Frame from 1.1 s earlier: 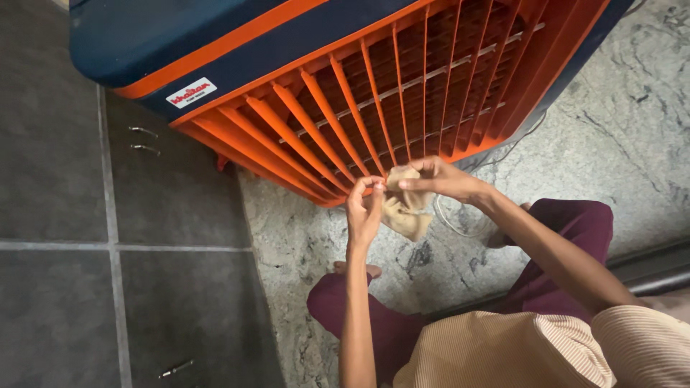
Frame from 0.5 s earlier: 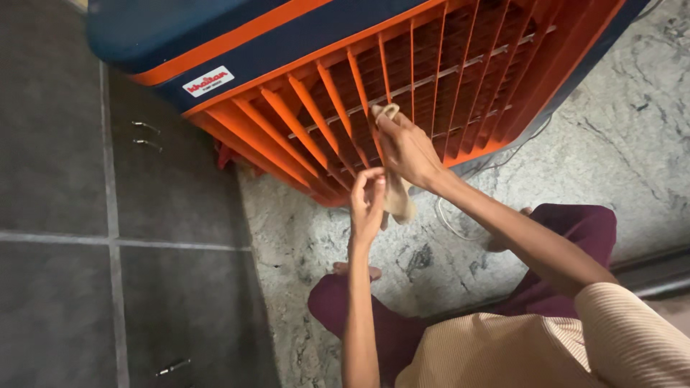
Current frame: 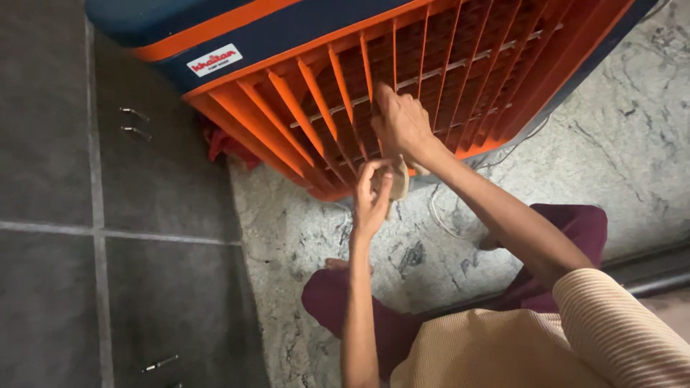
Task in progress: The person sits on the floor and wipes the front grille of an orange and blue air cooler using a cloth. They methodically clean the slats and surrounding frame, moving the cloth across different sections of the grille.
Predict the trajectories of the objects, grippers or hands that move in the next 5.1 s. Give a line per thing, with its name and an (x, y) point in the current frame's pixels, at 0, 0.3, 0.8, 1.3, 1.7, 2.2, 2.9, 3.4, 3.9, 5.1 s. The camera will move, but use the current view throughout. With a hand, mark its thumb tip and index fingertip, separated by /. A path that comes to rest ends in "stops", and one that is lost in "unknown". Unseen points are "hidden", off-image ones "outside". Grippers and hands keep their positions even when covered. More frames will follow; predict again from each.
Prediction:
beige cloth: (397, 172) (399, 168) (400, 179) (399, 175) (393, 167) (402, 180) (401, 184) (385, 194) (377, 173) (391, 178)
left hand: (390, 174)/(390, 164) (386, 173)/(386, 162) (386, 173)/(386, 163) (386, 175)/(383, 162) (382, 178)/(381, 164) (388, 181)/(387, 168) (385, 180)/(380, 160) (377, 179)/(363, 159) (371, 179)/(354, 155) (382, 170)/(359, 148)
right hand: (379, 117)/(383, 98) (384, 119)/(381, 87) (399, 142)/(399, 110) (393, 124)/(397, 107) (400, 172)/(391, 114) (387, 139)/(391, 118) (391, 127)/(393, 101) (375, 169)/(377, 116) (377, 139)/(376, 108) (364, 134)/(365, 96)

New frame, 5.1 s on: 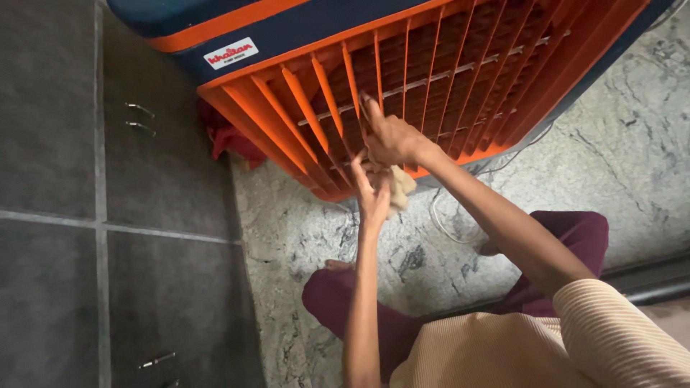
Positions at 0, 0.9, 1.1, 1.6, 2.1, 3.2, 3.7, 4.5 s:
beige cloth: (397, 180) (390, 181) (387, 178) (382, 175) (381, 171) (383, 200) (400, 189) (393, 198)
left hand: (388, 171)/(365, 149) (376, 174)/(353, 155) (377, 172)/(352, 152) (366, 177)/(342, 159) (370, 177)/(345, 158) (370, 186)/(351, 163) (389, 191)/(376, 167) (369, 182)/(373, 180)
right hand: (371, 135)/(373, 97) (363, 125)/(368, 87) (363, 126)/(364, 91) (372, 127)/(375, 89) (372, 127)/(373, 102) (392, 172)/(378, 155) (394, 159)/(384, 168) (403, 200)/(403, 189)

